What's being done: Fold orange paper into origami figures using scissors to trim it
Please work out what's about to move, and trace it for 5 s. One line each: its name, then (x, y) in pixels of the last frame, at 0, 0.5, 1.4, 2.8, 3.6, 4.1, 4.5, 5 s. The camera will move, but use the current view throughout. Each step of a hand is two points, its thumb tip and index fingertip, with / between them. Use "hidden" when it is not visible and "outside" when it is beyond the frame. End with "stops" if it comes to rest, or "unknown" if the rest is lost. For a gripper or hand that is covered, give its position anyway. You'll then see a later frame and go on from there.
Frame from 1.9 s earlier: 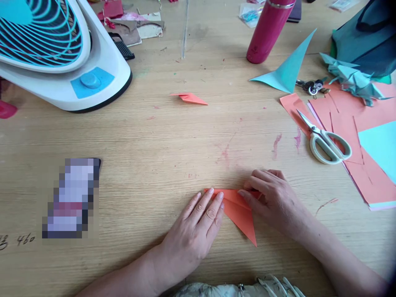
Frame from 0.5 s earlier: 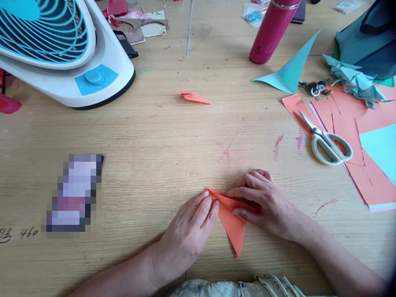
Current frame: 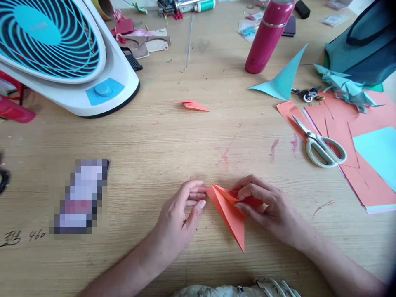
large orange folded origami paper: (230, 211) (238, 207) (229, 215) (234, 220) (235, 227) (233, 222) (231, 220) (229, 221)
left hand: (202, 200)/(205, 187) (222, 205)/(222, 202) (217, 198)/(228, 183) (211, 199)/(234, 190) (211, 201)/(238, 198) (223, 203)/(232, 196) (221, 200)/(228, 200) (214, 193)/(223, 197)
right hand: (239, 202)/(240, 206) (253, 202)/(253, 204) (239, 212)/(234, 216) (240, 208)/(243, 212) (238, 207)/(246, 214) (238, 205)/(241, 214) stops

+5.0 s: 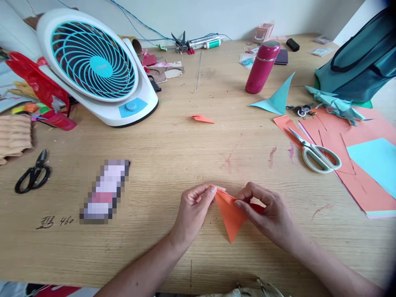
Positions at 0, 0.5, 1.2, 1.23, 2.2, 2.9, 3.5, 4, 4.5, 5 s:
large orange folded origami paper: (231, 212) (232, 213) (229, 204) (229, 204) (227, 204) (222, 193) (225, 197) (228, 194) (245, 184) (241, 200)
left hand: (218, 186)/(226, 191) (229, 196)/(228, 197) (221, 190)/(219, 190) (221, 190)/(219, 191) (221, 194)/(220, 196) (211, 184)/(208, 185) (218, 188)/(216, 191) (219, 189)/(217, 190) (225, 199)/(228, 202) (218, 204)/(225, 208)
right hand: (238, 200)/(241, 209) (236, 200)/(239, 207) (235, 198)/(241, 203) (235, 198)/(241, 203) (236, 198)/(243, 203) (247, 186)/(251, 191) (230, 205)/(225, 202) (235, 197)/(236, 199) (252, 179)/(259, 189) (257, 204)/(249, 200)

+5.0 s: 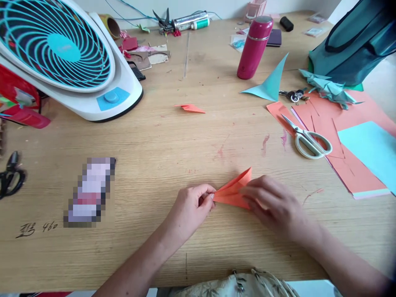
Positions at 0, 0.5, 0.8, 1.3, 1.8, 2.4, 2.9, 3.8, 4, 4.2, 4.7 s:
large orange folded origami paper: (235, 191) (227, 197) (225, 198) (227, 195) (228, 195) (232, 196) (237, 199) (242, 200) (242, 194) stops
left hand: (211, 197)/(218, 200) (200, 199)/(210, 195) (201, 213)/(211, 201) (200, 213)/(210, 196) (201, 212)/(210, 195) (202, 211)/(210, 195) (199, 211)/(210, 196) (230, 218)/(238, 203) (239, 232)/(246, 208) (235, 233)/(243, 208) (235, 239)/(243, 208)
right hand: (250, 195)/(242, 191) (239, 205)/(228, 196) (239, 205)/(228, 196) (237, 206)/(217, 196) (233, 206)/(217, 196) (249, 210)/(234, 200) (262, 212)/(245, 202) (269, 216)/(252, 207) (267, 217)/(250, 203) (263, 223)/(248, 205) (252, 226)/(243, 203)

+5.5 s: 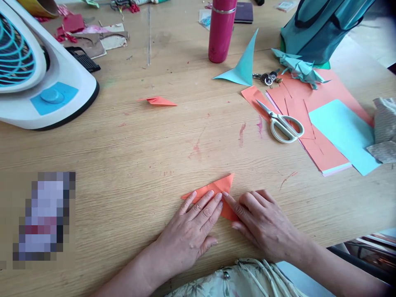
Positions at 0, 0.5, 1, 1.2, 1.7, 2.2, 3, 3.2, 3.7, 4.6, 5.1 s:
large orange folded origami paper: (221, 188) (220, 189) (219, 190) (222, 191) (219, 206) (215, 189) (207, 188) (209, 193) (209, 197) (212, 174) (211, 171)
left hand: (219, 236)/(223, 205) (217, 234)/(223, 206) (219, 237)/(224, 206) (217, 235)/(224, 205) (211, 211)/(211, 189) (206, 196)/(200, 196) (200, 192)/(193, 197) (202, 194)/(196, 199) (201, 198)/(188, 202) (193, 175)/(191, 183) (184, 168)/(188, 179)
right hand: (231, 226)/(224, 197) (233, 211)/(228, 187) (233, 214)/(225, 186) (238, 199)/(233, 175) (230, 199)/(228, 191) (223, 181)/(218, 163) (211, 169)/(211, 174) (204, 188)/(209, 188) (208, 179)/(215, 184) (213, 176)/(214, 178) (222, 162)/(228, 180)

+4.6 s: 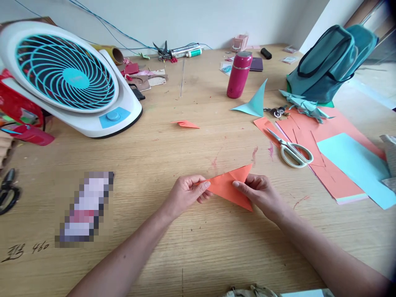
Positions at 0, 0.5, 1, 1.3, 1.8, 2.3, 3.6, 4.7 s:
large orange folded origami paper: (230, 186) (228, 183) (227, 186) (228, 185) (230, 183) (228, 183) (214, 186) (216, 186)
left hand: (213, 184)/(209, 193) (206, 178)/(207, 189) (210, 183)/(207, 190) (210, 182)/(205, 189) (192, 167)/(198, 176) (201, 176)/(198, 188) (218, 191)/(209, 174) (193, 172)/(190, 175)
right hand: (231, 187)/(230, 190) (239, 175)/(242, 194) (236, 177)/(244, 195) (237, 176)/(249, 193) (241, 175)/(250, 193) (239, 177)/(248, 194) (222, 194)/(228, 203) (225, 193)/(237, 205)

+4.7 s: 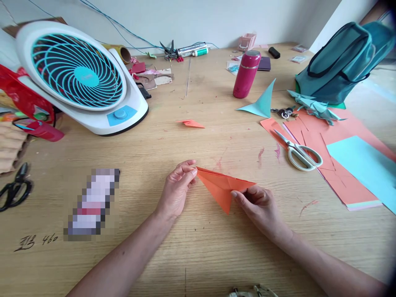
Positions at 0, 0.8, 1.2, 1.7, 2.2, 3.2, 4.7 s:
large orange folded origami paper: (222, 186) (221, 188) (221, 187) (220, 191) (208, 188) (211, 195) (215, 194)
left hand: (198, 171)/(195, 175) (206, 175)/(207, 178) (195, 168)/(198, 169) (210, 181)/(209, 184) (200, 177)/(197, 183) (210, 198)/(205, 198) (215, 208)/(201, 210)
right hand: (230, 194)/(242, 206) (230, 194)/(239, 206) (230, 194)/(241, 205) (233, 190)/(237, 199) (235, 197)/(223, 189) (225, 214)/(218, 218) (238, 217)/(226, 213)

